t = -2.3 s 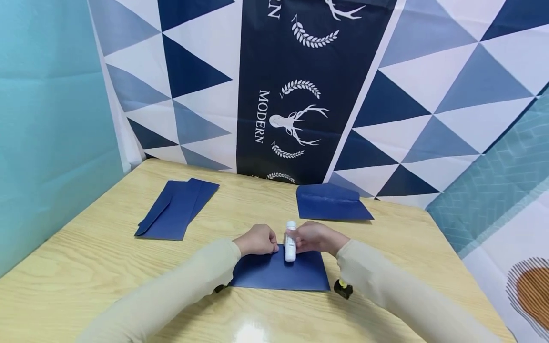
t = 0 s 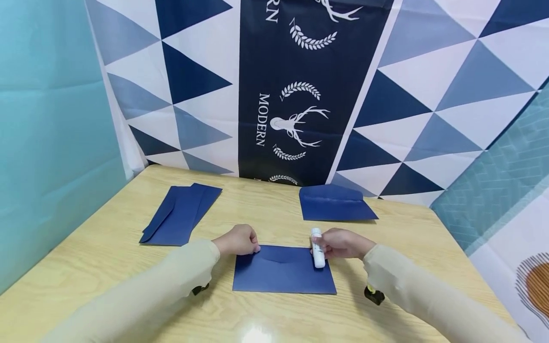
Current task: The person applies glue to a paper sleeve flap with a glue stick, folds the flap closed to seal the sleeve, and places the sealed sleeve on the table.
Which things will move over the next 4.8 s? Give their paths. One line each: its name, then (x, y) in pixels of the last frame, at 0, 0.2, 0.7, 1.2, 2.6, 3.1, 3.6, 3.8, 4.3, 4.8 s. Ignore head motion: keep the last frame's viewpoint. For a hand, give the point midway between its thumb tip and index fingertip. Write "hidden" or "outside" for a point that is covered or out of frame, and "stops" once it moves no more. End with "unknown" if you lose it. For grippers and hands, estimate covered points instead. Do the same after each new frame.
white glue stick: (317, 248) (317, 248) (286, 248) (286, 247) (341, 252) (336, 252) (328, 252) (329, 253) (333, 252) (335, 252)
dark blue paper envelope: (284, 270) (284, 270) (284, 271) (283, 271) (270, 262) (208, 214) (184, 215) (174, 215) stops
left hand: (265, 251) (273, 255) (273, 257) (280, 254) (253, 247) (195, 217) unknown
right hand: (323, 244) (321, 245) (290, 244) (290, 242) (340, 244) (336, 244) (330, 244) (330, 245) (333, 244) (337, 243)

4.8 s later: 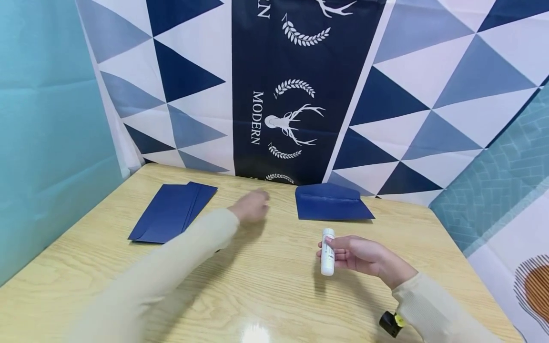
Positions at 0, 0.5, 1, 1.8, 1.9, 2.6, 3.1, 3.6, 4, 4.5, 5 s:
white glue stick: (328, 252) (349, 233) (349, 223) (335, 229) (333, 231) (291, 234) (249, 237) (242, 236) (248, 236) (257, 237) (273, 238)
dark blue paper envelope: (333, 206) (332, 206) (304, 217) (276, 256) (276, 263) (276, 269) stops
left hand: (276, 204) (313, 223) (281, 239) (243, 282) (242, 289) (241, 244) stops
right hand: (330, 243) (351, 225) (354, 215) (339, 222) (337, 223) (297, 227) (255, 232) (247, 234) (252, 235) (262, 236) (279, 237)

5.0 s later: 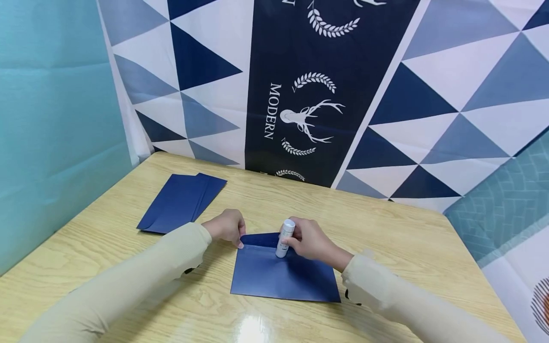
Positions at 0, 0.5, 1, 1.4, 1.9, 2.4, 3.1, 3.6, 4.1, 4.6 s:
white glue stick: (285, 238) (301, 240) (319, 242) (329, 243) (322, 235) (255, 235) (261, 237) (280, 238) (306, 241) (325, 245)
right hand: (291, 237) (307, 239) (325, 241) (335, 243) (324, 236) (262, 235) (266, 237) (286, 238) (312, 241) (331, 245)

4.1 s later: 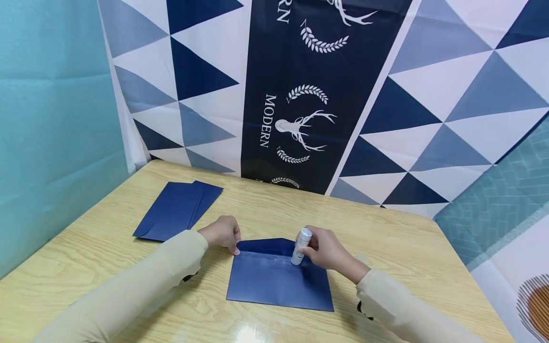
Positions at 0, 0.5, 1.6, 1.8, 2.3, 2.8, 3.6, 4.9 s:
white glue stick: (301, 246) (319, 249) (250, 245) (252, 246) (267, 249) (287, 252) (324, 251) (308, 256)
left hand: (247, 250) (247, 250) (246, 250) (247, 250) (247, 250) (246, 250) (246, 252) (249, 263)
right hand: (307, 246) (325, 249) (256, 245) (258, 245) (272, 248) (294, 251) (331, 250) (312, 247)

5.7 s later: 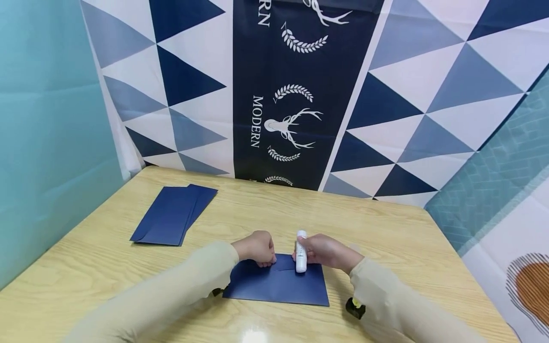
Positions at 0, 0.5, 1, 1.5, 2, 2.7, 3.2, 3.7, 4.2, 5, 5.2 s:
white glue stick: (301, 252) (288, 256) (292, 256) (311, 255) (302, 250) (283, 253) (298, 252) (300, 253) (302, 252) (334, 240) (336, 240)
dark blue paper envelope: (276, 278) (276, 278) (275, 279) (274, 278) (274, 278) (274, 278) (275, 278) (276, 277) (279, 278) (276, 273) (264, 249)
left hand: (281, 263) (278, 261) (263, 260) (258, 258) (250, 259) (270, 257) (277, 261) (267, 256) (257, 260) (255, 264) (250, 247)
right hand: (304, 243) (291, 248) (295, 246) (312, 246) (303, 243) (287, 246) (298, 245) (303, 247) (307, 245) (338, 231) (339, 231)

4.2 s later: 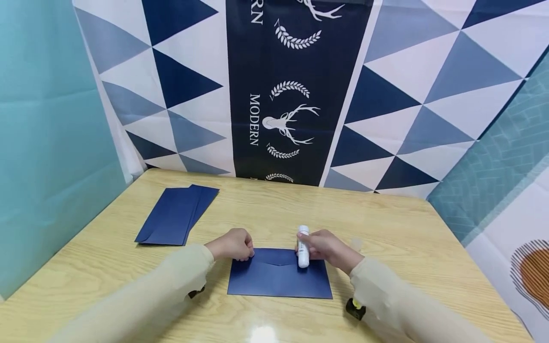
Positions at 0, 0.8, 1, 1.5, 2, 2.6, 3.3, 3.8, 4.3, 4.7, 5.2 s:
white glue stick: (303, 247) (334, 234) (336, 234) (329, 237) (321, 239) (313, 235) (295, 230) (292, 230) (282, 224) (285, 230) (285, 231)
dark blue paper envelope: (280, 272) (276, 267) (264, 244) (219, 209) stops
left hand: (258, 256) (257, 260) (251, 243) (208, 204) (205, 202) (240, 204) (297, 230) (299, 235) (290, 228) (290, 235) (290, 237)
right hand: (308, 240) (338, 225) (339, 225) (333, 227) (325, 229) (319, 225) (302, 225) (296, 226) (304, 217) (306, 225) (304, 228)

